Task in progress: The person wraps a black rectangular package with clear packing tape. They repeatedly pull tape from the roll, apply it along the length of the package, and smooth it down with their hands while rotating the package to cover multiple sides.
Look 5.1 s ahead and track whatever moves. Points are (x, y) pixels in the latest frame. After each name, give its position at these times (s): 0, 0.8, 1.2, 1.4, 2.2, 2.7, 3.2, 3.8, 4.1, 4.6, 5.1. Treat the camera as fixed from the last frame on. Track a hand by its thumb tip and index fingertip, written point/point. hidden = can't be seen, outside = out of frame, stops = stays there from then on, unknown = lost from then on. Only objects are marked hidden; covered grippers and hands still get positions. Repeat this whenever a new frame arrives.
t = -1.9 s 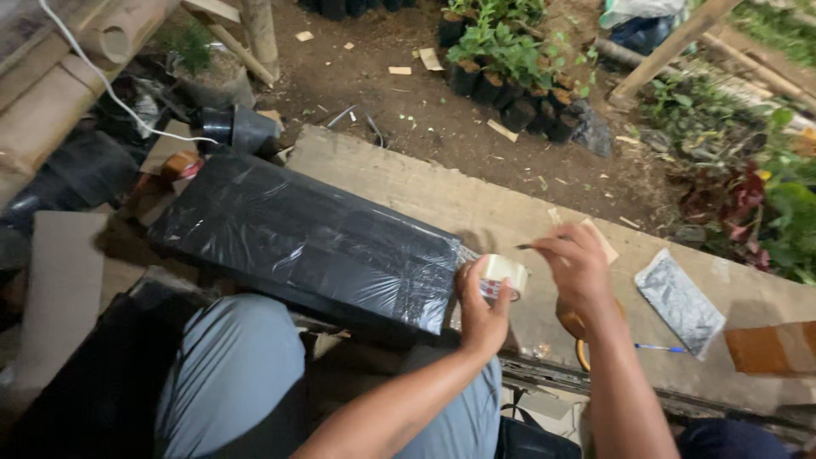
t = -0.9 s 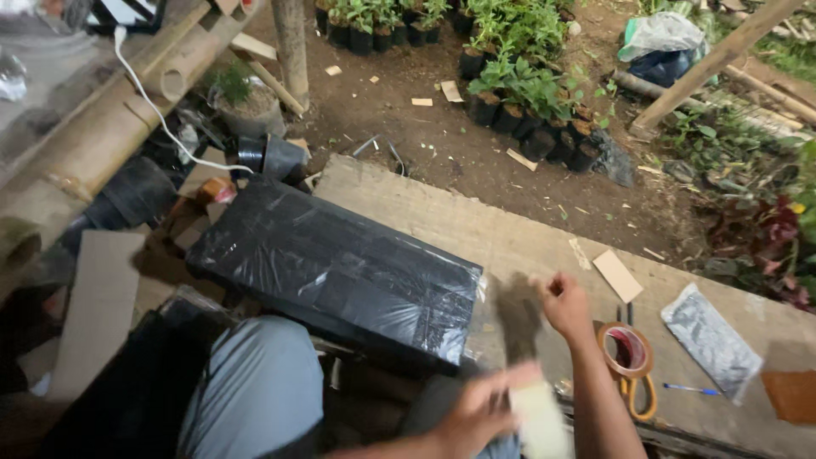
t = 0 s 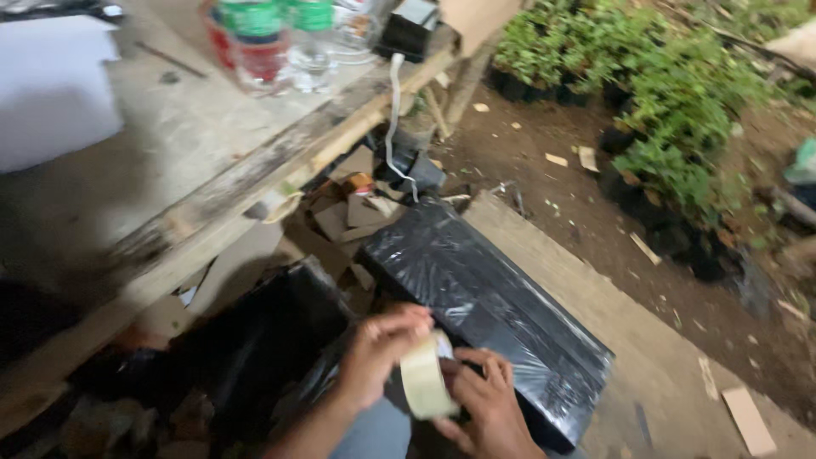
black plastic-wrapped rectangular package: (491, 319) (477, 324) (467, 297) (520, 258) (587, 302) (546, 377) (532, 321) (555, 317) (540, 346) (560, 320) (584, 321)
roll of clear packing tape: (427, 376) (388, 325) (416, 369) (562, 456) (606, 438) (703, 239) (676, 277) (724, 295) (687, 259) (749, 326) (697, 415)
left hand: (419, 330)/(430, 323) (364, 290)/(371, 281) (393, 325)/(399, 323) (544, 432)/(544, 418) (618, 372)/(629, 364) (636, 92)/(642, 77) (528, 195)/(534, 191) (556, 228)/(515, 189) (643, 405)/(686, 393) (623, 397)/(661, 355) (625, 408)/(655, 367)
right hand: (429, 424)/(441, 381) (447, 214)/(462, 223) (494, 200)/(496, 211) (657, 207)/(606, 213) (714, 299)/(628, 206) (729, 323)/(697, 258) (739, 246)/(681, 230) outside/(767, 269) (807, 191)/(755, 230) (806, 267)/(733, 305) (737, 382)/(695, 401)

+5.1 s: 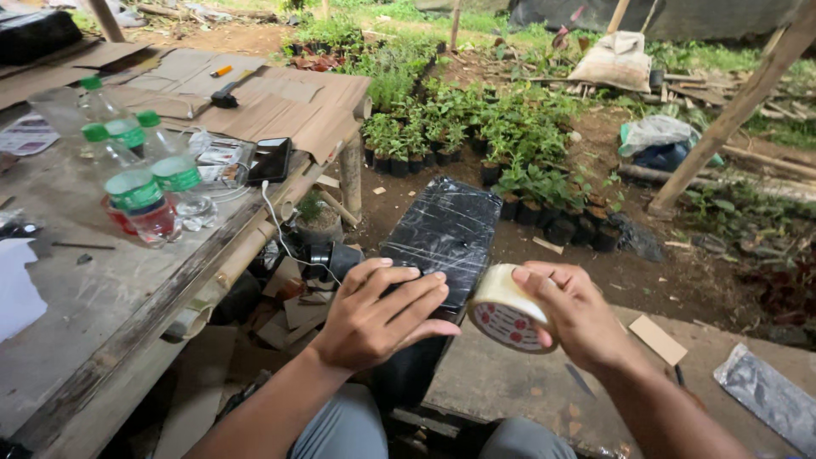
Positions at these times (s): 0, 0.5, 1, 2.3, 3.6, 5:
black plastic-wrapped rectangular package: (427, 287) (416, 272) (366, 277) (456, 336) (431, 333) (423, 325)
roll of clear packing tape: (513, 310) (476, 329) (417, 342) (351, 315) (578, 381) (561, 399)
left hand: (450, 326)/(440, 288) (439, 330)/(468, 274) (332, 350)/(389, 296) (336, 333)/(337, 334) (324, 335)/(340, 323) (547, 405)/(538, 353)
right hand: (519, 275)/(510, 302) (494, 298)/(477, 320) (478, 334)/(455, 343) (366, 347)/(380, 293) (580, 370)/(593, 384) (554, 368)/(552, 358)

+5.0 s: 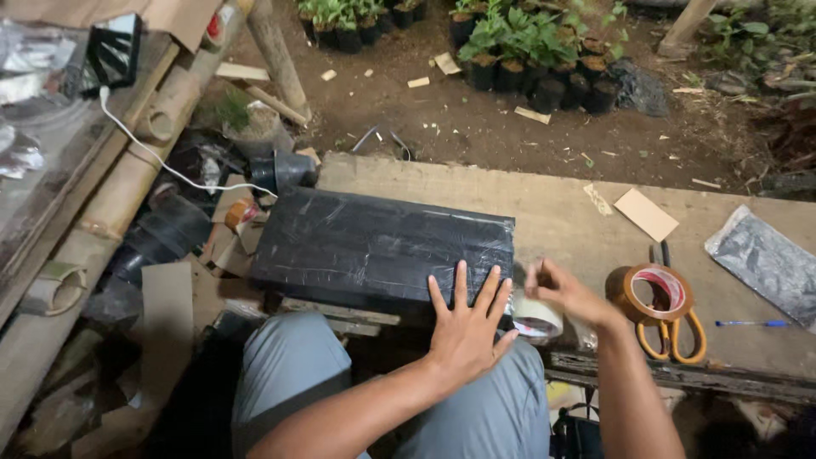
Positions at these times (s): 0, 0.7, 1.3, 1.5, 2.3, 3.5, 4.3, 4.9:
black plastic-wrapped rectangular package: (383, 252) (371, 257) (342, 224) (350, 213) (330, 236) (319, 222) (317, 193) (402, 256)
roll of clear packing tape: (537, 315) (536, 328) (347, 95) (331, 122) (304, 97) (393, 271) (271, 262) (310, 244)
left hand: (515, 334)/(505, 279) (469, 329)/(503, 316) (376, 286)/(127, 156) (390, 272)/(199, 137) (332, 180)/(208, 95) (337, 280)/(368, 207) (232, 265)/(228, 209) (296, 260)/(289, 232)
right hand: (529, 284)/(529, 273) (533, 202)/(498, 211) outside/(457, 24) (522, 22)/(453, 11) (358, 42)/(319, 36) (413, 225)/(397, 245) (464, 243)/(434, 243) (506, 237)/(536, 267)

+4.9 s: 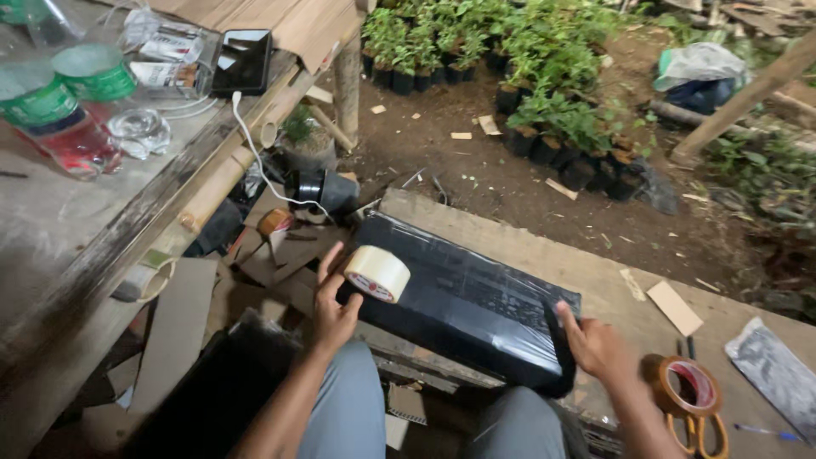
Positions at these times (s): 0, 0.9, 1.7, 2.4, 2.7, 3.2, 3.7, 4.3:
black plastic-wrapped rectangular package: (459, 303) (467, 308) (451, 304) (451, 308) (438, 302) (434, 304) (433, 308) (437, 301)
roll of clear packing tape: (376, 274) (402, 294) (520, 338) (531, 342) (530, 341) (619, 382) (596, 382) (585, 378)
left hand: (360, 287)/(360, 259) (353, 261)/(355, 259) (360, 264)/(356, 266) (363, 269)/(359, 271) (364, 267)/(359, 269) (362, 268)/(358, 268) (364, 272)/(355, 264) (613, 432)/(577, 352)
right hand: (559, 306)/(576, 339) (406, 319)/(415, 299) (509, 348)/(523, 336) (524, 357)/(538, 343) (532, 360)/(545, 345) (620, 374)/(629, 387) (600, 371)/(602, 383) (590, 364)/(589, 374)

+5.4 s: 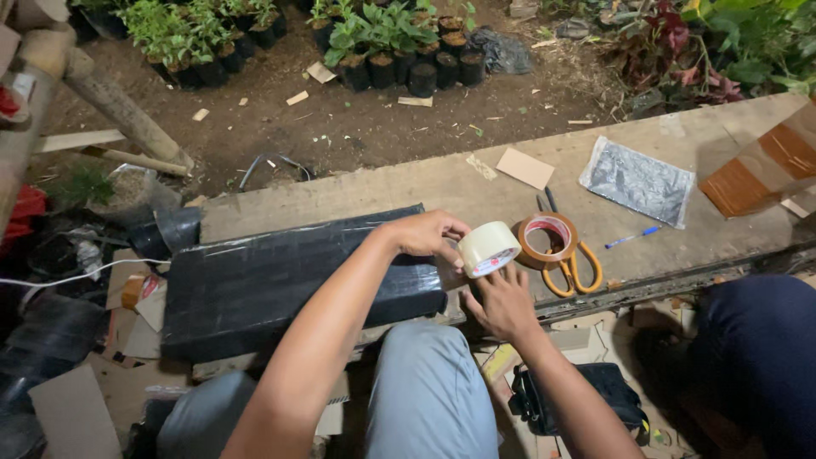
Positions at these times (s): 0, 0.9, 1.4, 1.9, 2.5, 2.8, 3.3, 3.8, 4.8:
black plastic-wrapped rectangular package: (300, 283) (300, 283) (300, 283) (300, 283) (300, 283) (322, 274) (329, 282) (282, 234) (315, 275)
roll of clear packing tape: (488, 249) (494, 263) (499, 260) (498, 263) (451, 179) (212, 194) (159, 252) (124, 299) (176, 97)
small metal cutter blade: hidden (491, 315) (476, 312) (478, 293) (481, 274) (501, 293) stops
left hand: (457, 266)/(477, 249) (466, 274)/(488, 259) (467, 275)/(491, 257) (466, 277)/(488, 261) (445, 219)/(445, 194) (244, 230)/(224, 208) (181, 268)/(163, 251) (152, 305)/(133, 290) (105, 128)/(151, 43)
right hand: (467, 297)/(474, 270) (496, 306)/(499, 301) (466, 317)/(471, 287) (454, 297)/(455, 291) (477, 278)/(486, 266) (434, 288)/(456, 257) (444, 228)/(432, 241) (345, 206)/(365, 98) (205, 176)/(232, 13)

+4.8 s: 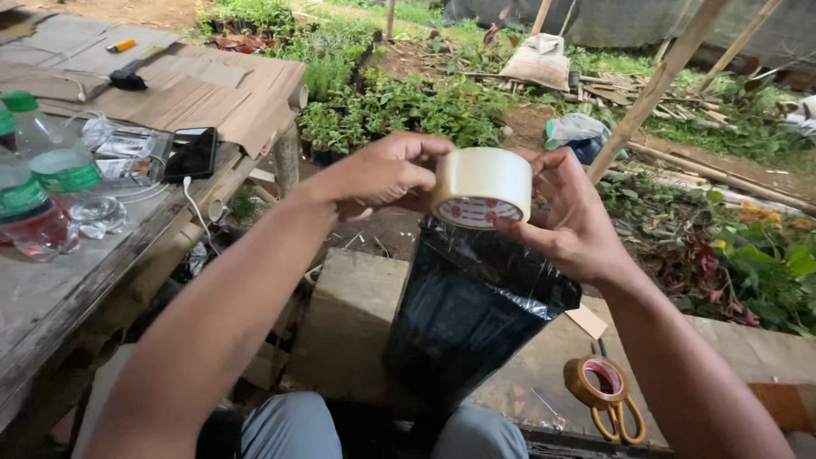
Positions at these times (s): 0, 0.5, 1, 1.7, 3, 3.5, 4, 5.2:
black plastic-wrapped rectangular package: (465, 312) (465, 312) (465, 312) (465, 316) (467, 330) (461, 324) (487, 321) (370, 333)
roll of clear packing tape: (482, 189) (489, 199) (490, 209) (473, 196) (516, 261) (599, 323) (568, 345) (274, 280)
left hand: (435, 190)/(465, 162) (442, 168)/(424, 139) (419, 160)/(404, 137) (430, 222)/(419, 211) (431, 214)/(429, 228) (433, 217)/(423, 230) (448, 213)/(438, 196) (265, 313)/(248, 266)
right hand: (503, 226)/(527, 166) (485, 247)/(491, 198) (488, 226)/(494, 188) (472, 174)/(472, 168) (535, 228)/(509, 242) (603, 282)/(589, 307) (589, 312)/(574, 319) (498, 320)/(498, 336)

